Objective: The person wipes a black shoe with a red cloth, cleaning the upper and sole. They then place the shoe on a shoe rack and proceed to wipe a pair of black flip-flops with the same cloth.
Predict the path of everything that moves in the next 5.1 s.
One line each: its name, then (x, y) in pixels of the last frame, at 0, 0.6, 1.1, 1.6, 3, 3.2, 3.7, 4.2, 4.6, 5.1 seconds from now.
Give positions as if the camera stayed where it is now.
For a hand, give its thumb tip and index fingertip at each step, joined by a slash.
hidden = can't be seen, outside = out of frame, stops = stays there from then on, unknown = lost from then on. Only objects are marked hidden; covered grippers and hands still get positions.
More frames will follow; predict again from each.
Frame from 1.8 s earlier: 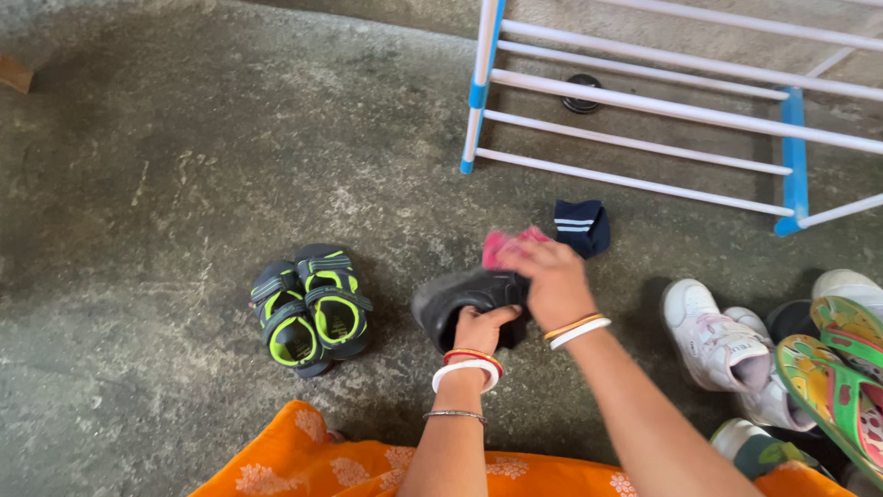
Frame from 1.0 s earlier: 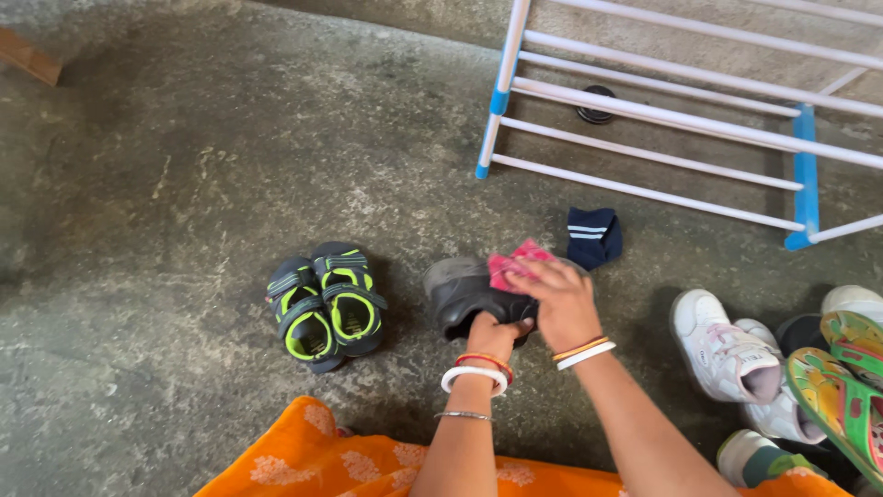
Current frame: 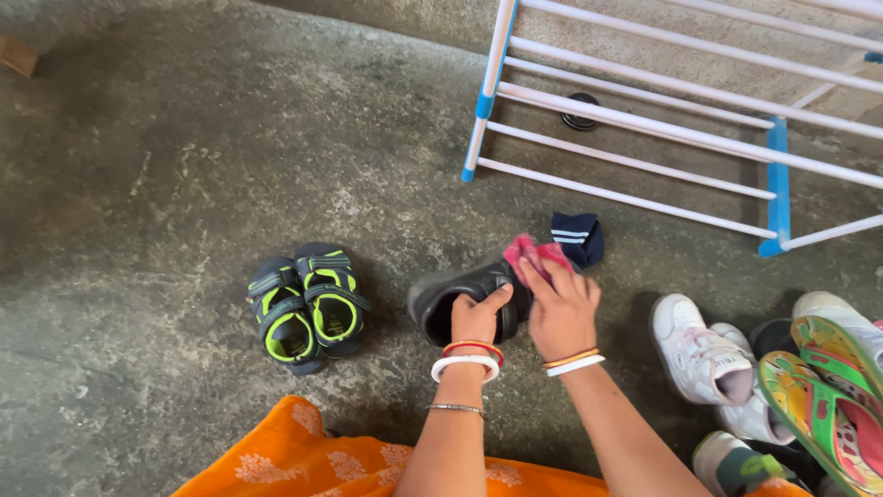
black velcro-strap shoe: (483, 290) (525, 261) (590, 237) (611, 212) (823, 143) outside (846, 189) (815, 189) (748, 189) (638, 174)
red cloth: (533, 257) (583, 231) (736, 189) (794, 223) outside hidden outside outside outside outside
left hand: (508, 286)/(495, 309) (508, 244)/(508, 264) (560, 237)/(574, 221) (521, 246)/(585, 197) (644, 201)/(749, 105) (806, 110)/(856, 72) outside/(877, 179) (869, 351)/outside (847, 338)/outside (728, 301)/(737, 270)
right hand: (545, 300)/(527, 268) (587, 269)/(573, 232) (698, 248)/(720, 195) (717, 287)/(792, 226) unknown

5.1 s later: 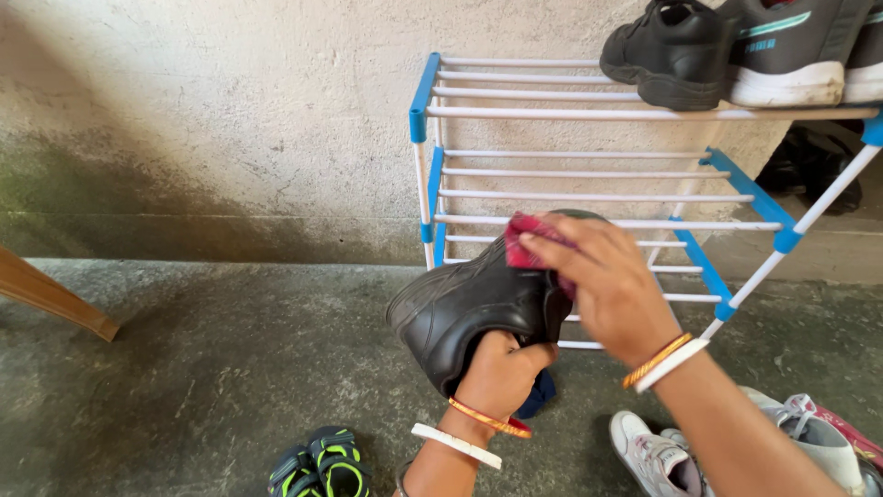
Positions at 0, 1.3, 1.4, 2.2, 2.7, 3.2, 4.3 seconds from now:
black velcro-strap shoe: (494, 297) (498, 305) (498, 304) (484, 296) (481, 288) (474, 289) (473, 292)
red cloth: (533, 243) (548, 249) (561, 241) (529, 266) (534, 260) (524, 245) (510, 273)
left hand: (555, 351)/(561, 336) (534, 350)/(542, 318) (530, 349)/(537, 325) (521, 340)/(525, 319) (513, 334)/(517, 329) (513, 328)/(517, 319) (510, 340)/(509, 327)
right hand: (584, 271)/(537, 243) (594, 272)/(544, 248) (597, 257)/(557, 233) (590, 285)/(527, 271) (591, 277)/(532, 266) (587, 274)/(531, 251) (564, 285)/(505, 268)

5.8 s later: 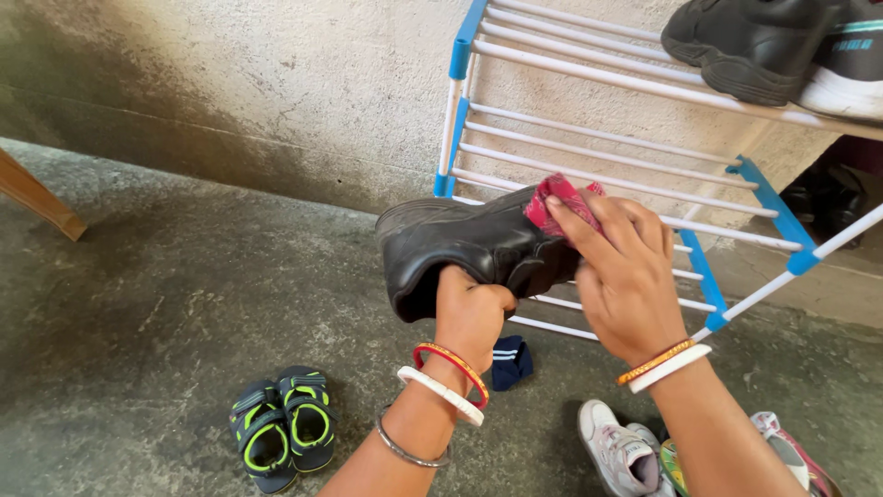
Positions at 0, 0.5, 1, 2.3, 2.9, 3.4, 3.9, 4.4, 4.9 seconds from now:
black velcro-strap shoe: (490, 248) (500, 243) (501, 226) (492, 254) (487, 252) (492, 251) (513, 251) (508, 244) (492, 253)
red cloth: (557, 206) (601, 179) (607, 234) (567, 213) (601, 207) (591, 206) (592, 203) (597, 174) (585, 239)
left hand: (514, 301)/(515, 287) (509, 293)/(479, 275) (501, 271)/(497, 238) (536, 274)/(527, 284) (540, 289)/(535, 277) (543, 290)/(543, 271) (490, 252)/(493, 243) (470, 245)/(490, 235) (438, 247)/(463, 236)
right hand: (596, 266)/(558, 211) (627, 239)/(606, 180) (643, 255)/(610, 229) (601, 259)/(566, 227) (633, 249)/(601, 200) (629, 251)/(591, 200) (626, 251)/(596, 200) (617, 239)/(601, 183) (626, 262)/(593, 239)

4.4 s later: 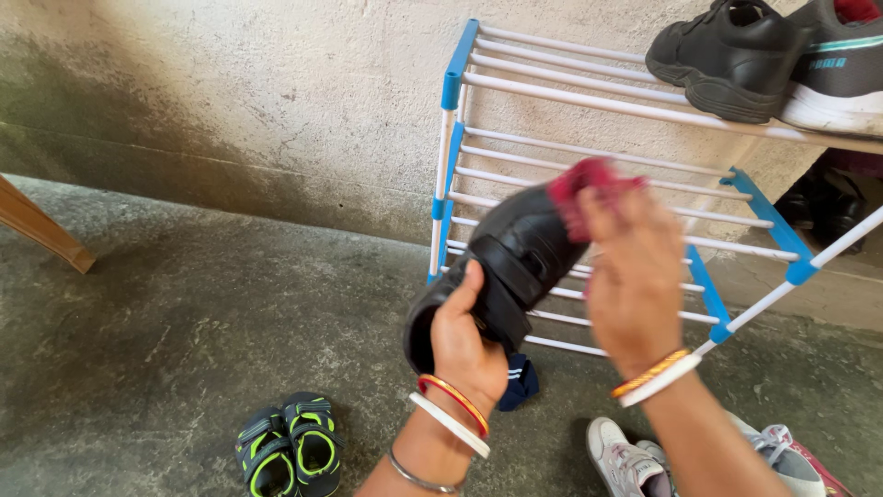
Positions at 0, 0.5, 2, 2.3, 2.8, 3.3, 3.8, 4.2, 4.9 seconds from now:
black velcro-strap shoe: (506, 262) (491, 272) (471, 277) (479, 299) (478, 273) (464, 250) (440, 263) (448, 266) (438, 260)
red cloth: (589, 193) (581, 257) (525, 295) (480, 258) (523, 250) (561, 238) (506, 304) (469, 271) (505, 284)
left hand: (469, 265)/(489, 254) (437, 268)/(461, 256) (410, 262)/(456, 245) (436, 261)/(480, 245) (458, 259)/(472, 252) (403, 260)/(434, 239) (391, 287)/(423, 254) (404, 291)/(440, 260) (390, 285)/(421, 250)
right hand: (612, 257)/(593, 202) (622, 279)/(588, 257) (565, 320)/(521, 298) (530, 309)/(486, 266) (573, 298)/(533, 259) (605, 271)/(572, 240) (533, 328)/(513, 295) (493, 316)/(467, 273) (527, 319)/(506, 278)

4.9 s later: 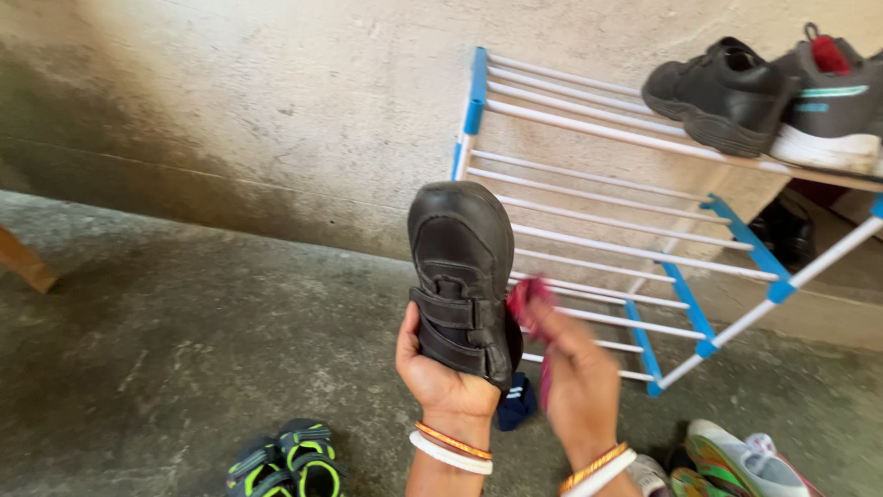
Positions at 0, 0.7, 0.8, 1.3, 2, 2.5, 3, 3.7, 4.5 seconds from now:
black velcro-strap shoe: (462, 283) (468, 286) (460, 276) (466, 284) (468, 277) (448, 277) (470, 281) (490, 289) (497, 305)
red cloth: (531, 306) (530, 301) (566, 257) (522, 321) (552, 308) (549, 330) (504, 345) (538, 311) (610, 279)
left hand: (413, 309)/(445, 273) (418, 308)/(452, 273) (411, 304)/(442, 268) (415, 308)/(446, 274) (417, 304)/(445, 268) (398, 305)/(424, 265) (423, 312)/(455, 277) (437, 313)/(468, 277) (454, 309)/(476, 292)
right hand: (554, 341)/(533, 301) (558, 330)/(536, 284) (581, 301)/(574, 250) (555, 363)/(520, 313) (583, 332)/(557, 296) (584, 363)/(551, 322) (533, 374)/(500, 341) (550, 360)/(539, 318) (616, 320)/(618, 276)

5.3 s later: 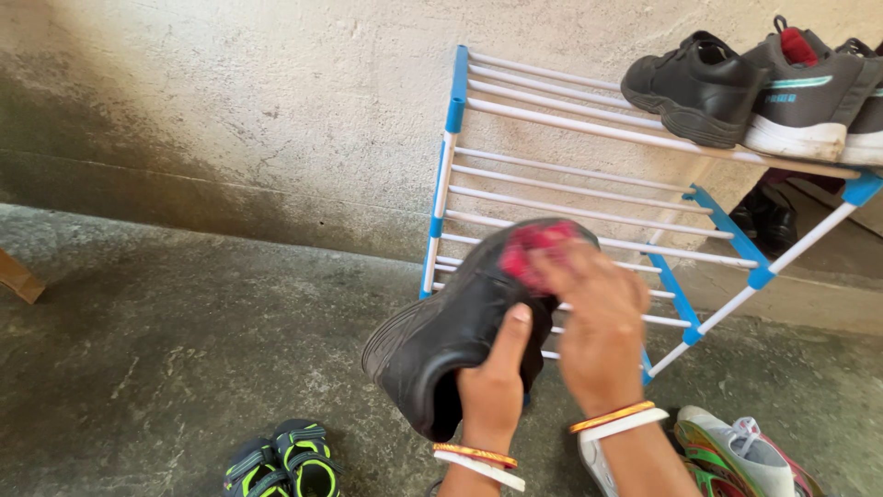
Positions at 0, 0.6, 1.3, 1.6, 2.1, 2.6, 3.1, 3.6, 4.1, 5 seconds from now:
black velcro-strap shoe: (472, 320) (484, 336) (486, 350) (461, 371) (448, 416) (436, 442) (424, 454) (426, 449) (437, 440) (439, 345)
red cloth: (537, 254) (573, 262) (568, 287) (505, 314) (476, 364) (468, 399) (456, 412) (479, 414) (499, 397) (444, 400)
left hand: (520, 314)/(522, 299) (569, 337)/(567, 316) (541, 354)/(532, 330) (500, 356)/(500, 342) (471, 383)/(478, 385) (458, 437)/(444, 447) (414, 440)/(415, 447) (403, 445)/(408, 453) (424, 428)/(414, 435) (402, 360)/(426, 351)
right hand: (579, 292)/(544, 256) (619, 293)/(577, 250) (603, 318)/(570, 281) (539, 344)/(513, 317) (501, 393)/(483, 367) (483, 426)/(474, 399) (467, 436)/(457, 408) (488, 441)/(480, 416) (508, 416)/(495, 391) (457, 425)/(445, 398)

